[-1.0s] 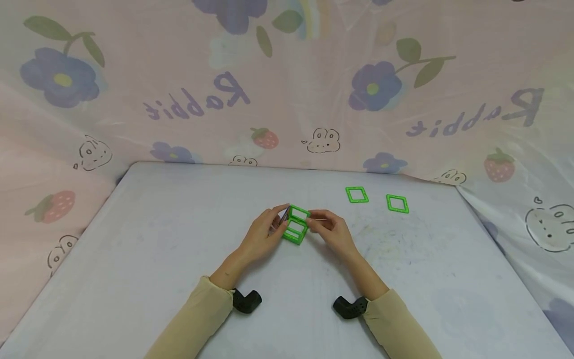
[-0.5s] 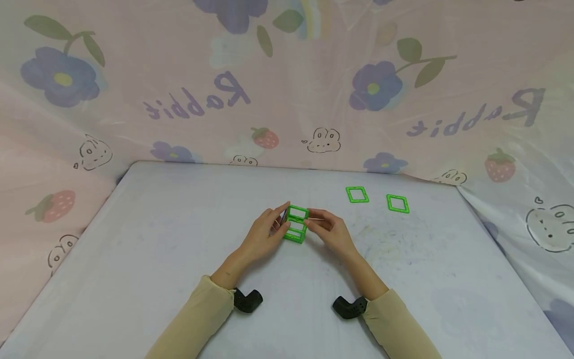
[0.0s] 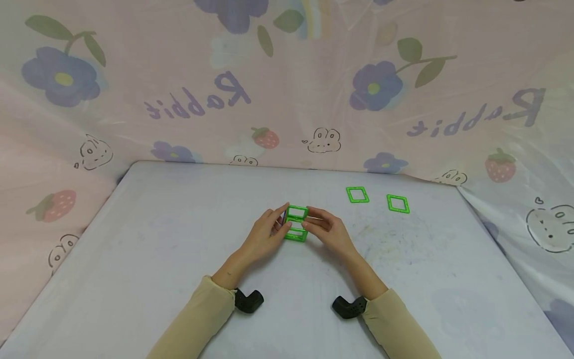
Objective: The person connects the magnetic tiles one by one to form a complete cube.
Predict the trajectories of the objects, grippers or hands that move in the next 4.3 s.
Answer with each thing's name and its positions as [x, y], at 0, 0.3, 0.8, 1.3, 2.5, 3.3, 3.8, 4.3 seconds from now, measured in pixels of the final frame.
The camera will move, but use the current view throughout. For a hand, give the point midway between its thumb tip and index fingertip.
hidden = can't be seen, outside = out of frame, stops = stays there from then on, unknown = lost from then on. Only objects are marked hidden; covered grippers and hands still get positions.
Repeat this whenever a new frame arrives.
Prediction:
right hand: [308, 217] [308, 216] [308, 215] [316, 208] [350, 194] [362, 187] [362, 190] [359, 192]

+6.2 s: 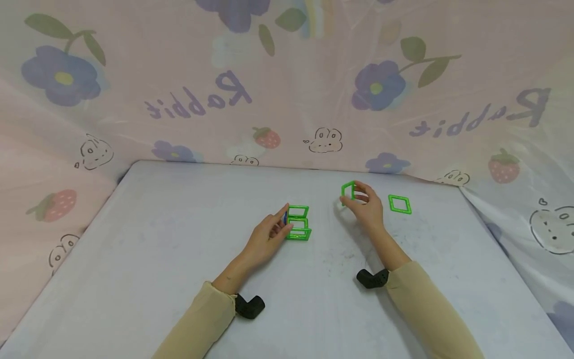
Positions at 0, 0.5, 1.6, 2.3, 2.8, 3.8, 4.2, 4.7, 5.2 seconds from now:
green square magnetic tile: [348, 192] [341, 198] [328, 209] [318, 218] [317, 221] [310, 222] stops
right hand: [352, 189] [344, 196] [331, 207] [322, 217] [320, 220] [312, 222] [313, 221] [326, 215] [344, 207]

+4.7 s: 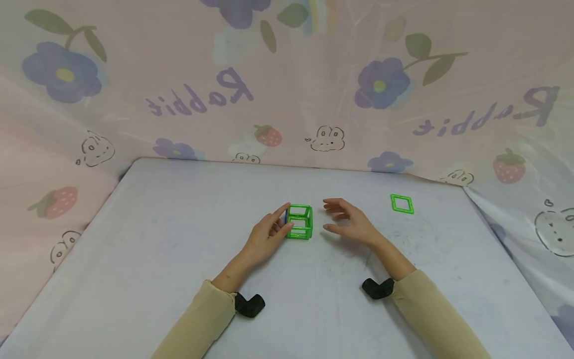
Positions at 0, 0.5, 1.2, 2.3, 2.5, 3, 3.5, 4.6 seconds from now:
green square magnetic tile: [402, 203] [402, 203] [402, 203] [402, 203] [402, 203] [402, 202] [401, 203] [377, 207]
right hand: [327, 215] [345, 207] [375, 196] [401, 194] [404, 196] [408, 202] [407, 205] [383, 205]

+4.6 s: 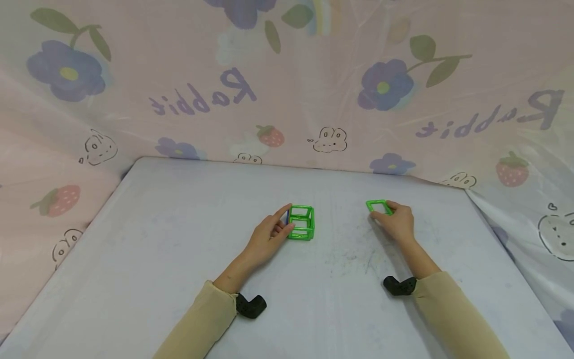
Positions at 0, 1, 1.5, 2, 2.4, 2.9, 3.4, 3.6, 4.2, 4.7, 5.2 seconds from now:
green square magnetic tile: [379, 208] [360, 210] [344, 209] [329, 208] [318, 210] [309, 211] [305, 214] [304, 214] stops
right hand: [385, 207] [365, 209] [349, 209] [333, 210] [323, 213] [315, 213] [311, 214] stops

